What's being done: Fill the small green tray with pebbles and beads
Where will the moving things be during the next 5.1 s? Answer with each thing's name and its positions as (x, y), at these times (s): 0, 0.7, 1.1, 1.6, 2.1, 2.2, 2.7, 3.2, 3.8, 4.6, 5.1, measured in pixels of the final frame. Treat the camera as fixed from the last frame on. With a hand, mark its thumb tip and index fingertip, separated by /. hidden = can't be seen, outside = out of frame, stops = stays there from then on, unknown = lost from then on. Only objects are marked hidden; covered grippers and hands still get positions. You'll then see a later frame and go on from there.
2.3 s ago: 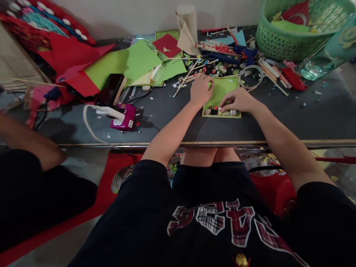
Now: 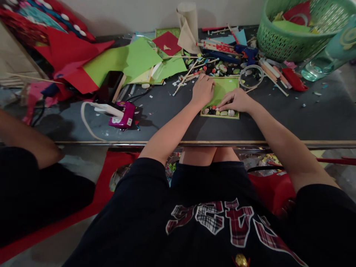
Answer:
roll of white tape: (251, 77) (251, 77) (251, 77) (250, 74) (251, 74) (250, 75) (229, 71) (227, 75) (232, 85) (235, 84) (237, 85)
left hand: (215, 84)/(216, 88) (210, 84)/(213, 85) (210, 82)/(213, 84) (207, 80)/(210, 81) (206, 80)/(209, 78) (209, 78)/(210, 78) (226, 84)/(227, 71) (225, 84)/(227, 74) (229, 89)/(228, 87) (229, 89)/(227, 90) (228, 89)/(227, 91)
right hand: (217, 111)/(216, 108) (239, 73)/(236, 76) (234, 99)/(234, 98) (243, 81)/(243, 85) (246, 88)/(245, 87) (245, 87)/(245, 88) (228, 84)/(224, 82) (226, 88)/(221, 83) (228, 86)/(223, 89) (229, 90)/(227, 94) (231, 87)/(234, 93)

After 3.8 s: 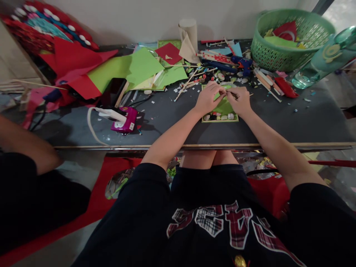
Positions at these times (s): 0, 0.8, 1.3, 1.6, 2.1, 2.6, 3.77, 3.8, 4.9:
roll of white tape: (230, 92) (233, 91) (234, 92) (242, 86) stops
left hand: (227, 96)/(226, 93) (227, 95)/(225, 96) (226, 96)/(225, 97) (221, 88)/(221, 90) (224, 92)/(223, 92) (225, 91)/(225, 87) (211, 75)/(205, 78) (210, 75)/(205, 78) (226, 95)/(222, 93)
right hand: (226, 92)/(222, 96) (227, 96)/(225, 100) (229, 94)/(232, 100) (234, 89)/(234, 92) (224, 91)/(225, 91) (226, 89)/(227, 90) (228, 88)/(229, 91) (228, 88)/(229, 92) (224, 94)/(222, 82)

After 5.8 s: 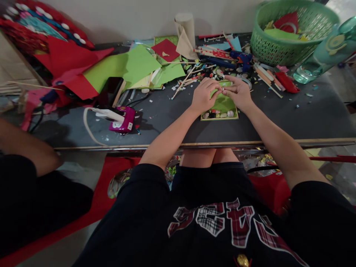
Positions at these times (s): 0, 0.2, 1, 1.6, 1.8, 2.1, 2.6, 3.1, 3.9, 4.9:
left hand: (223, 93)/(221, 91) (222, 91)/(220, 91) (221, 87)/(220, 90) (223, 95)/(222, 90) (222, 95)/(220, 92) (222, 93)/(218, 92) (214, 84)/(217, 89) (218, 87)/(217, 86) (222, 95)/(220, 93) (202, 73)/(205, 77)

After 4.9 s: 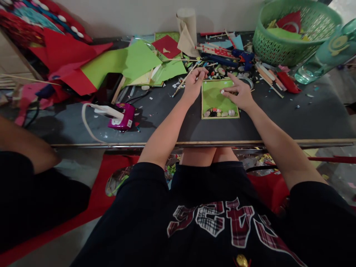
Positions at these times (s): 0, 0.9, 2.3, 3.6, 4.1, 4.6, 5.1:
left hand: (204, 71)/(207, 76) (208, 78)/(209, 76) (216, 85)/(211, 86) (197, 77)/(195, 68) (202, 76)/(197, 80) (200, 76)/(197, 79) (216, 87)/(216, 78)

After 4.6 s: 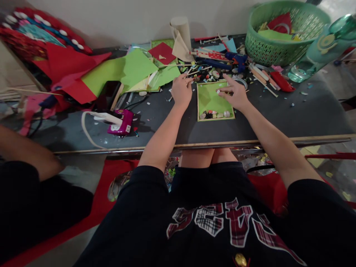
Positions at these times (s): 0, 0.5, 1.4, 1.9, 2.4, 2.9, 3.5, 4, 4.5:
left hand: (195, 79)/(193, 82) (211, 89)/(211, 80) (220, 94)/(218, 90) (220, 93)/(217, 93) (220, 97)/(219, 94) (220, 93)/(219, 89) (220, 96)/(220, 94) (218, 91)/(218, 91) (218, 93)/(217, 93)
right hand: (216, 94)/(217, 80) (217, 93)/(215, 79) (217, 93)/(216, 93) (216, 93)/(217, 93) (218, 89)/(220, 89) (219, 90)/(215, 92) (218, 94)/(217, 98) (216, 94)/(218, 91) (215, 95)/(215, 92)

